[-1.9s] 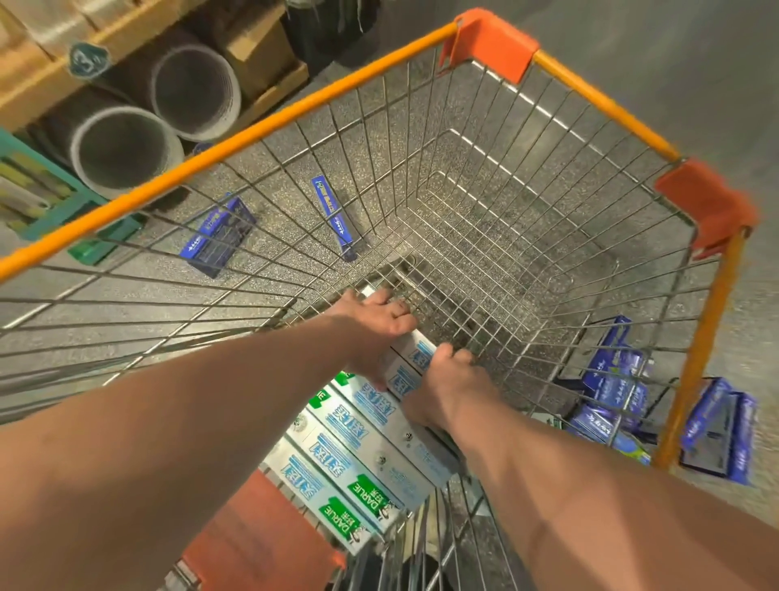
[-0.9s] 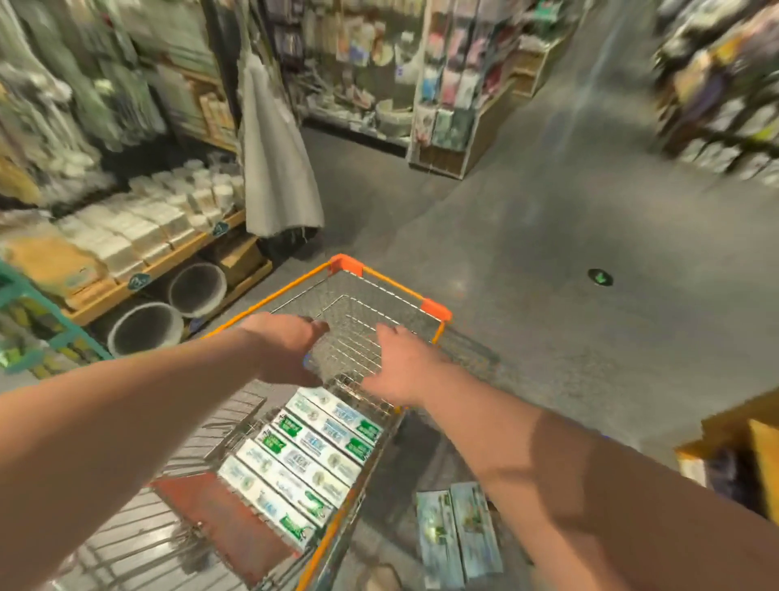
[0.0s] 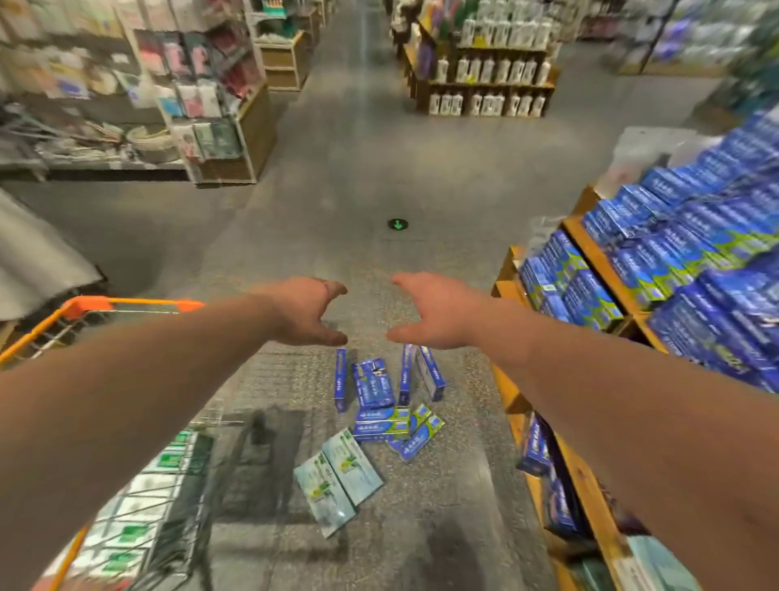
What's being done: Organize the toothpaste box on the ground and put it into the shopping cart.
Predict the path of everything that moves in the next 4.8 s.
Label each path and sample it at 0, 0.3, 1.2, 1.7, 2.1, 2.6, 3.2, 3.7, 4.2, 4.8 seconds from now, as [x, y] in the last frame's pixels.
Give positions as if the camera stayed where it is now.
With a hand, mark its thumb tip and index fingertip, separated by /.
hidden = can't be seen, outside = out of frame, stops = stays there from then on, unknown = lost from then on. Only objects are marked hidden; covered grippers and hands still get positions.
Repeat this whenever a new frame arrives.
dark blue 2+1 toothpaste pack: [405, 374] [405, 374] [405, 374] [404, 370] [408, 369] [418, 369] [419, 368] [426, 371] [424, 322] [389, 260]
dark blue 2+1 toothpaste pack: [430, 372] [430, 372] [430, 372] [430, 367] [429, 368] [426, 367] [425, 361] [428, 362] [426, 312] [385, 233]
left hand: [347, 337]/[343, 284] [416, 322]/[406, 283] [422, 352]/[410, 344] [414, 367]/[400, 362] [415, 364]/[405, 362] [418, 358]/[412, 363] [418, 365]/[425, 349] [415, 370]/[422, 353] [415, 327]/[412, 311] [372, 270]/[363, 237]
right hand: [391, 330]/[396, 278] [450, 305]/[456, 268] [438, 334]/[443, 327] [421, 364]/[431, 359] [422, 363]/[428, 363] [422, 361]/[424, 363] [417, 378]/[429, 366] [430, 373]/[433, 360] [435, 323]/[433, 307] [407, 260]/[400, 234]

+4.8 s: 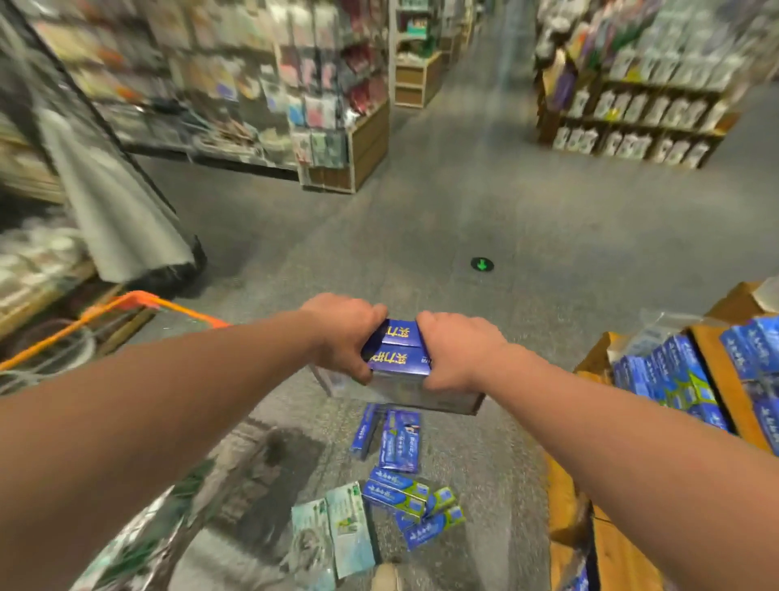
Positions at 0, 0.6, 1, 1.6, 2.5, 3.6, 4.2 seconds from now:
dark blue 2+1 toothpaste pack: [397, 369] [27, 402] outside [89, 362] [161, 413] [152, 417] [154, 424]
dark blue 2+1 toothpaste pack: [400, 333] [31, 345] outside [100, 344] [172, 397] [160, 403] [164, 406]
left hand: [370, 377]/[373, 329] outside outside [63, 366]/[80, 336] [145, 418]/[167, 390] [145, 418]/[165, 389] [38, 386]/[65, 345]
right hand: [421, 374]/[424, 335] [65, 408]/[68, 347] outside [99, 373]/[117, 336] [166, 416]/[187, 392] [147, 431]/[177, 399] [57, 404]/[104, 360]

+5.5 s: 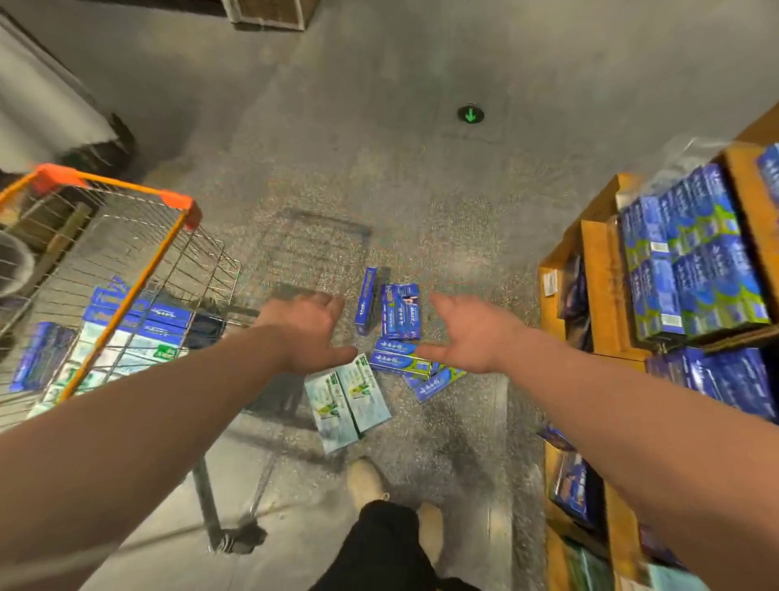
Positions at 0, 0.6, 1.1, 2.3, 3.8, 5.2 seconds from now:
pair of blue and green toothpaste boxes: [400, 358] [400, 358] [406, 356] [406, 347] outside [64, 440]
left hand: [361, 346]/[344, 288] [407, 343]/[389, 321] [403, 372]/[394, 346] [397, 369]/[399, 325] outside [36, 477]/[67, 400]
right hand: [413, 349]/[432, 291] [430, 344]/[437, 315] [409, 369]/[415, 337] [416, 370]/[412, 325] outside [47, 483]/[91, 405]

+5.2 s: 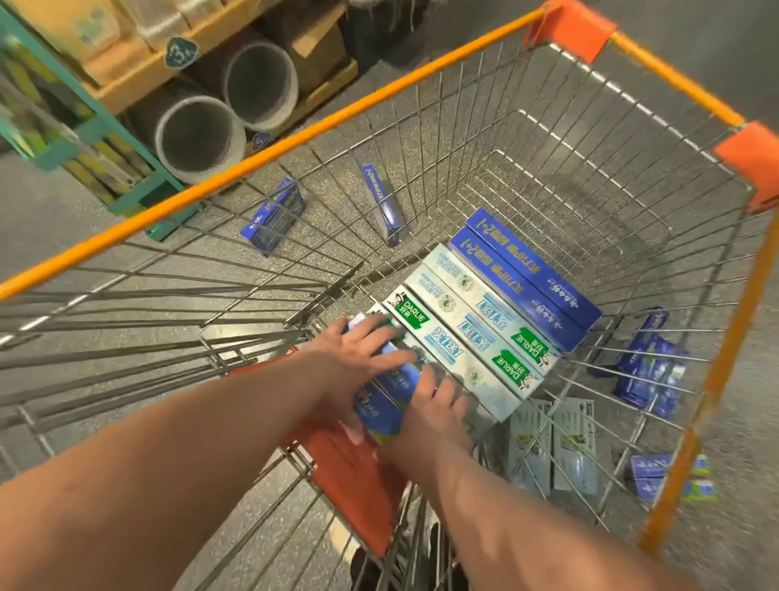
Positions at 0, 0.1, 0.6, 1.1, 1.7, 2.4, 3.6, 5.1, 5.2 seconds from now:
left hand: [363, 434]/[418, 350] [379, 415]/[416, 349] [384, 390]/[402, 339] [384, 391]/[406, 339] [368, 388]/[349, 323] unknown
right hand: [370, 448]/[432, 366] [363, 428]/[424, 370] [397, 413]/[427, 369] [408, 415]/[430, 376] [407, 396]/[452, 346] unknown

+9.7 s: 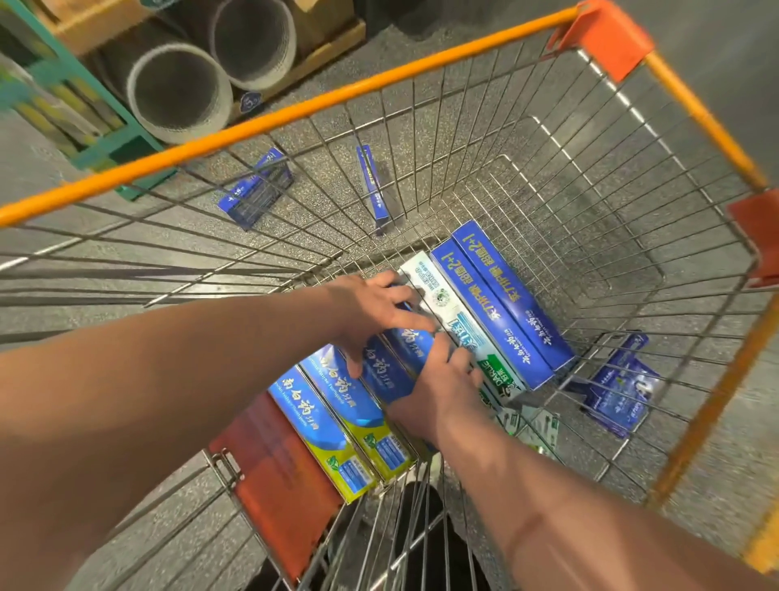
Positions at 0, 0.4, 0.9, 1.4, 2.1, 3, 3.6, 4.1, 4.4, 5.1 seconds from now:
pair of blue and green toothpaste boxes: [399, 361] [399, 365] [399, 355] [407, 340] [407, 340] hidden hidden hidden hidden hidden
left hand: [364, 382]/[441, 321] [363, 382]/[442, 326] [383, 382]/[442, 315] [409, 531]/[373, 325] unknown
right hand: [387, 395]/[441, 336] [387, 413]/[445, 350] [398, 386]/[448, 330] [492, 536]/[537, 340] unknown

